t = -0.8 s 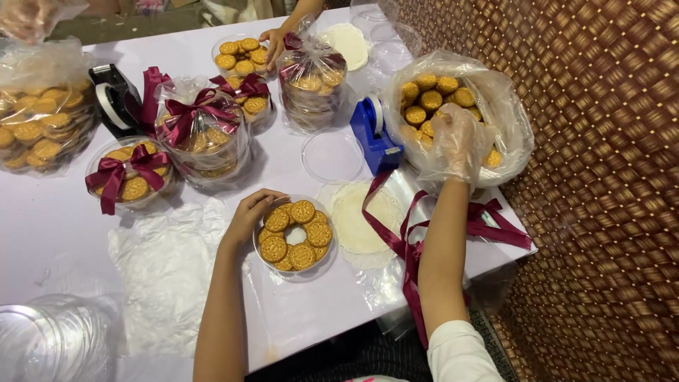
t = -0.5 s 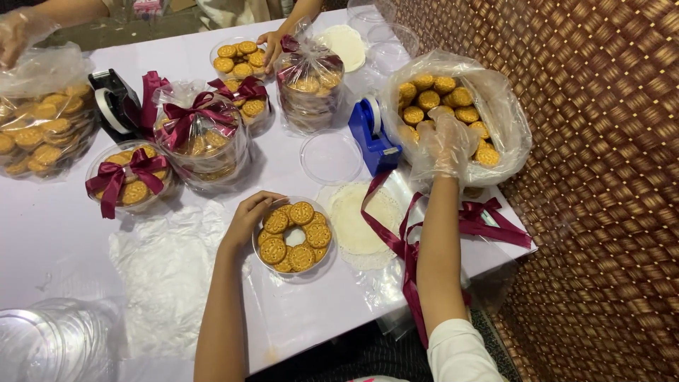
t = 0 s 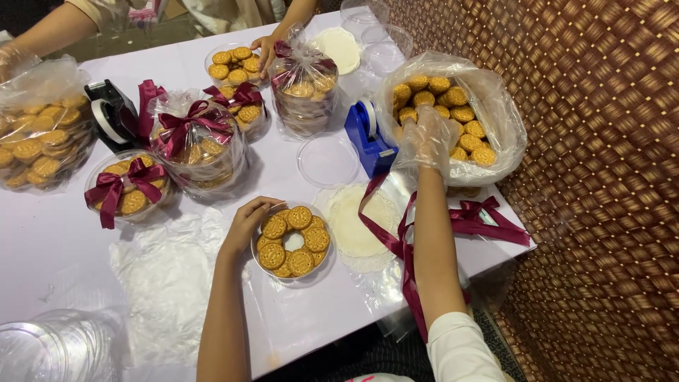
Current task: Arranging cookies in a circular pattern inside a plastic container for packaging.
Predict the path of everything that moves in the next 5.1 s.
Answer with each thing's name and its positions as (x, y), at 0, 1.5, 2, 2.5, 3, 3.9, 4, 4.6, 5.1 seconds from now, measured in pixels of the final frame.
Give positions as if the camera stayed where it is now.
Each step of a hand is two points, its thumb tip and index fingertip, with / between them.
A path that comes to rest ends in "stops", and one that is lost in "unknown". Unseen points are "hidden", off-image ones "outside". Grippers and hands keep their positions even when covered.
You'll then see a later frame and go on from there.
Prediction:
round golden embossed cookie: hidden (378, 118) (281, 217) (264, 240) stops
right hand: (408, 118)/(416, 112) (372, 148)/(368, 142) (283, 223)/(274, 212) (268, 246)/(256, 232) (263, 232)/(258, 227) (266, 260)/(256, 237) (265, 249)/(255, 234) (332, 152)/(332, 144) (431, 124)/(440, 127)

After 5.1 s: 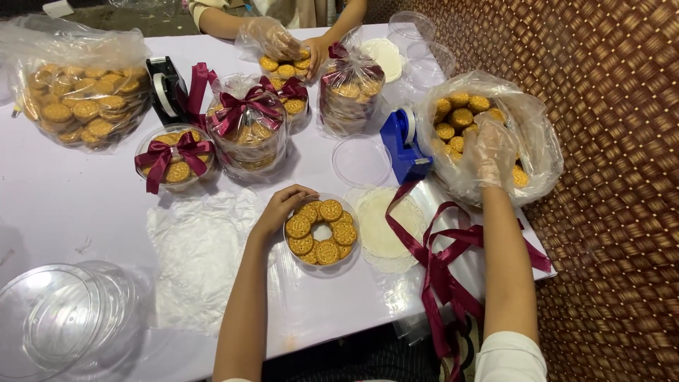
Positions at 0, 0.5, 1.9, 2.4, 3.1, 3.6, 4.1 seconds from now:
round golden embossed cookie: hidden hidden hidden (441, 103) (314, 204) stops
right hand: (470, 140)/(478, 144) (468, 135)/(476, 137) (472, 143)/(479, 140) (436, 119)/(445, 118) (312, 197)/(309, 191) (317, 204)/(312, 194) (316, 206)/(312, 197)

